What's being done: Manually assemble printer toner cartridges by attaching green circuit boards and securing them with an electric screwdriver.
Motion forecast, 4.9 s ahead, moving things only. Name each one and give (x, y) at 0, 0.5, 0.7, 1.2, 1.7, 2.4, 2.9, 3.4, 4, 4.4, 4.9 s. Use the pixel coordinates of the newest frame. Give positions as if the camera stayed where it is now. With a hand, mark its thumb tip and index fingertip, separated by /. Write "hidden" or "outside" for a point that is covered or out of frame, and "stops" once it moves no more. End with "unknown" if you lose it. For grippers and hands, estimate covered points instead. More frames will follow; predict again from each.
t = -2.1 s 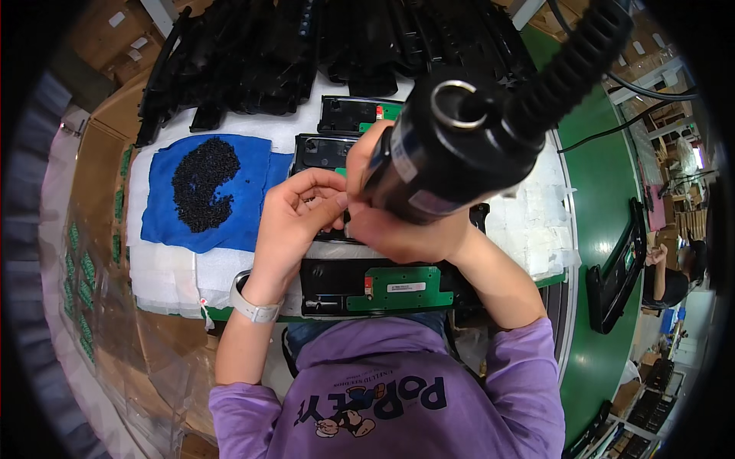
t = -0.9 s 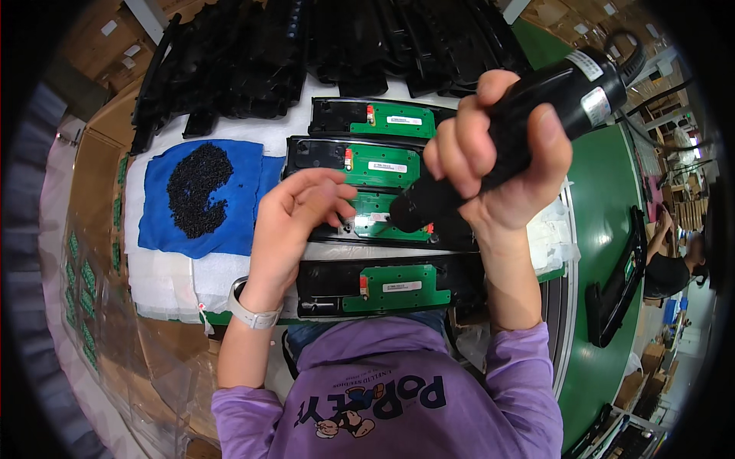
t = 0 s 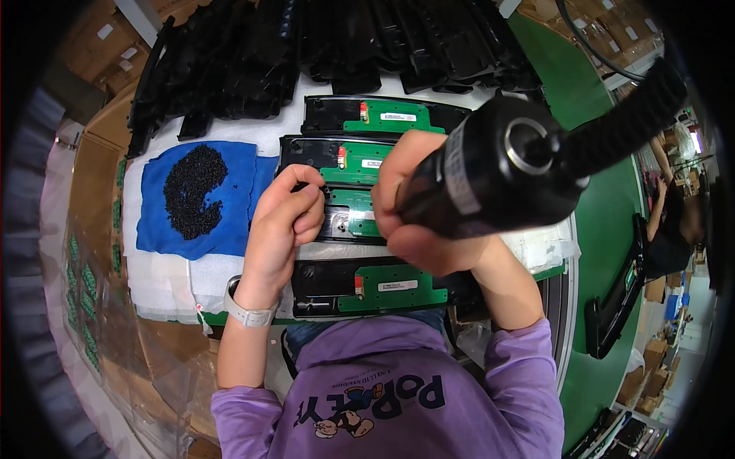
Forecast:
black electric screwdriver: (477, 178) (538, 164) (533, 170) (528, 159) (554, 154) (535, 159) (560, 158) (549, 161) (542, 245) (517, 269) (503, 264)
left hand: (313, 182)/(320, 183) (344, 203)/(342, 214) (352, 209)/(350, 217) (357, 210)/(361, 222) (322, 174)/(340, 174) (319, 165)/(328, 169) (355, 190)/(361, 204) (392, 226)/(393, 220) (407, 301)/(401, 266) (398, 295)/(396, 271) (399, 293)/(395, 271)
right hand: (377, 257)/(393, 202) (627, 171)/(553, 100) (620, 180)/(554, 109) (595, 146)/(525, 90) (540, 177)/(481, 131) (469, 201)/(465, 164) (634, 176)/(568, 107) (629, 174)/(572, 115) (557, 318)/(514, 223) (451, 331)/(453, 259) (459, 325)/(453, 271)

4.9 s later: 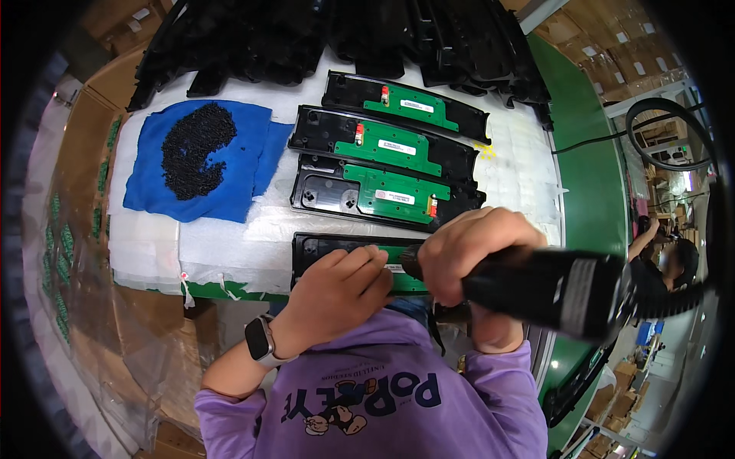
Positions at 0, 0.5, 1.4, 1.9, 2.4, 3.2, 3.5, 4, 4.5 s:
black electric screwdriver: (523, 283) (539, 182) (533, 186) stops
black cartridge housing with green board: (386, 145) (386, 145) (407, 140) (417, 104) (417, 116) stops
black cartridge housing with green board: (387, 195) (387, 195) (387, 195) (387, 195) (382, 207) (403, 100) stops
black cartridge housing with green board: (393, 267) (393, 267) (393, 267) (393, 267) (393, 267) (393, 267) (408, 263) (419, 183) (416, 148)
left hand: (386, 299)/(386, 276) (325, 189)/(320, 147) (305, 119)/(306, 109) (345, 83)/(342, 67) (315, 217)/(323, 151) (355, 73)/(346, 50) (387, 300)/(414, 241) (400, 222)/(424, 182) (404, 184)/(416, 150)
right hand: (478, 342)/(465, 284) (526, 186)/(548, 170) (488, 174)/(485, 159) (488, 115)/(499, 115) (478, 173)/(484, 161) (486, 110)/(494, 104) (509, 112)/(513, 110) (506, 70)/(512, 67) (485, 43)/(499, 49)

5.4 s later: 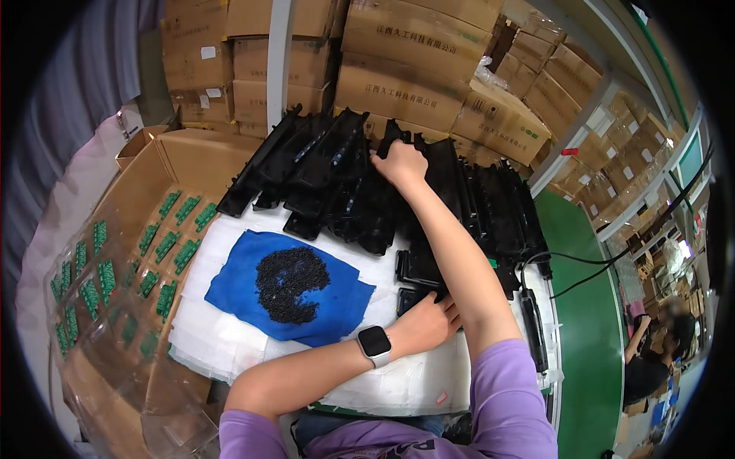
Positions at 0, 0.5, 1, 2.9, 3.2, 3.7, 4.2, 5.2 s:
black cartridge housing with button row: (394, 143) (415, 116) (455, 357) (449, 343) stops
black cartridge housing with button row: (255, 164) (255, 164) (264, 153) (433, 379) (442, 383) (442, 378) stops
clear plastic tray: (115, 339) (115, 339) (115, 339) (115, 339) (115, 339) (115, 339) (115, 339) (111, 370)
left hand: (447, 330)/(452, 316) (451, 296)/(447, 294) (270, 135)/(262, 131) (428, 409)/(442, 396) (440, 413)/(443, 405) (441, 407)/(446, 398) (316, 401)/(319, 391) (65, 323)/(63, 332)
right hand: (378, 155)/(396, 158) (423, 143)/(435, 141) (480, 374)/(484, 377) (516, 360)/(519, 359) (494, 383)/(498, 380) (484, 397)/(488, 397) (456, 399)/(465, 379) (207, 404)/(203, 390)

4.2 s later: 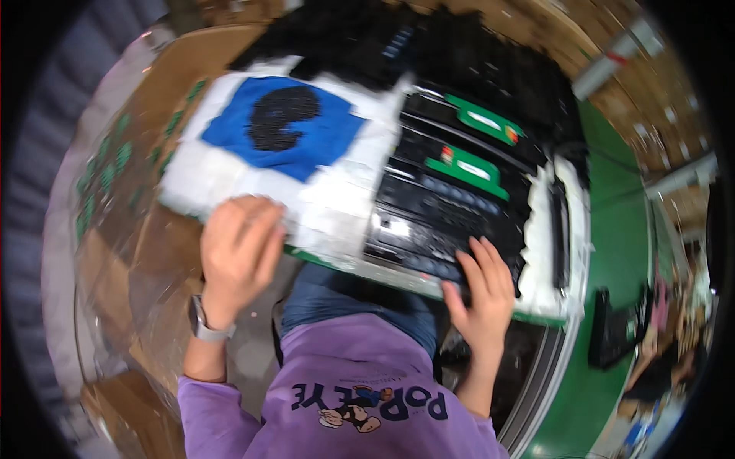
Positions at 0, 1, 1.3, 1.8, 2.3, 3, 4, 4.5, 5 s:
green circuit board: hidden (114, 176) (114, 176) (114, 176) (116, 173) (117, 171) (184, 166) (482, 268) (477, 237)
green circuit board: hidden (90, 207) (90, 207) (91, 196) (112, 179) (113, 173) (171, 160) (490, 255) (422, 104)
green circuit board: hidden (84, 215) (81, 218) (93, 203) (115, 184) (115, 177) (167, 166) (457, 248) (393, 99)
clear plastic tray: (121, 241) (90, 227) (92, 220) (96, 226) (101, 229) (133, 191) stops
left hand: (271, 228)/(271, 209) (87, 213)/(86, 223) (88, 215)/(84, 226) (102, 198)/(93, 209) (117, 168)/(110, 178) (122, 163)/(117, 176) (163, 149)/(180, 139) (472, 286)/(464, 233) (405, 75)/(426, 90)
right hand: (452, 285)/(467, 258) (188, 250)/(192, 241) (194, 254)/(190, 254) (192, 258)/(190, 259) (192, 265)/(190, 266) (158, 332)/(200, 360) (284, 353)/(283, 338) (490, 296)/(490, 296) (502, 266)/(504, 249)

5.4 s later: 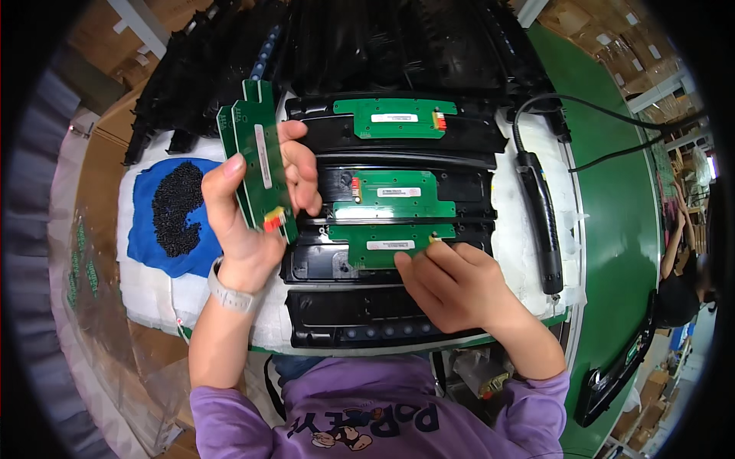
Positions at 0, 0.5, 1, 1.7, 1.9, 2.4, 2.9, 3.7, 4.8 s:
black electric screwdriver: (542, 221) (542, 221) (542, 221) (542, 221) (542, 221) (542, 221) (542, 221) (542, 221) (618, 130)
green circuit board: (262, 158) (298, 171) (322, 182) (362, 277) (397, 310) stops
green circuit board: (238, 163) (279, 174) (307, 181) (326, 216) (317, 212) (350, 216) (263, 162) (235, 204) (235, 204)
left hand: (225, 155)/(305, 126) (286, 174)/(339, 154) (339, 202)/(346, 150) (322, 190)/(396, 200) (311, 170)/(376, 173) (359, 195)/(398, 189) (302, 187)/(266, 146) (175, 193)/(174, 195) (350, 177)/(362, 182)
right hand: (423, 278)/(407, 261) (420, 280)/(411, 252) (398, 280)/(387, 241) (420, 261)/(420, 249) (445, 305)/(451, 290) (425, 304)/(425, 292) (413, 350)/(408, 329) (440, 333)/(447, 303) unknown

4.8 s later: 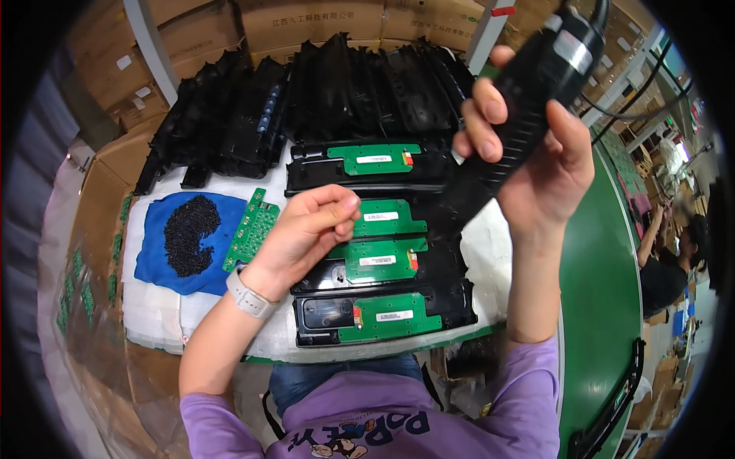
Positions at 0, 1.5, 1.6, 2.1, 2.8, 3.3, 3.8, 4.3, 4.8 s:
black electric screwdriver: (517, 126) (428, 114) (425, 114) (419, 118) (442, 119) (457, 129) (428, 110) (401, 111) (391, 115)
left hand: (350, 198)/(358, 203) (300, 191)/(321, 195) (301, 198)/(320, 193) (305, 191)/(319, 195) (329, 208)/(337, 207) (346, 220)/(349, 222) (286, 189)/(299, 179) (293, 186)/(312, 187) (304, 198)/(313, 197)
right hand: (570, 105)/(493, 50) (394, 102)/(379, 94) (389, 108)/(375, 98) (380, 107)/(379, 122) (431, 99)/(397, 85) (483, 83)/(438, 68) (399, 91)/(387, 89) (349, 122)/(354, 114) (341, 136)/(348, 131)

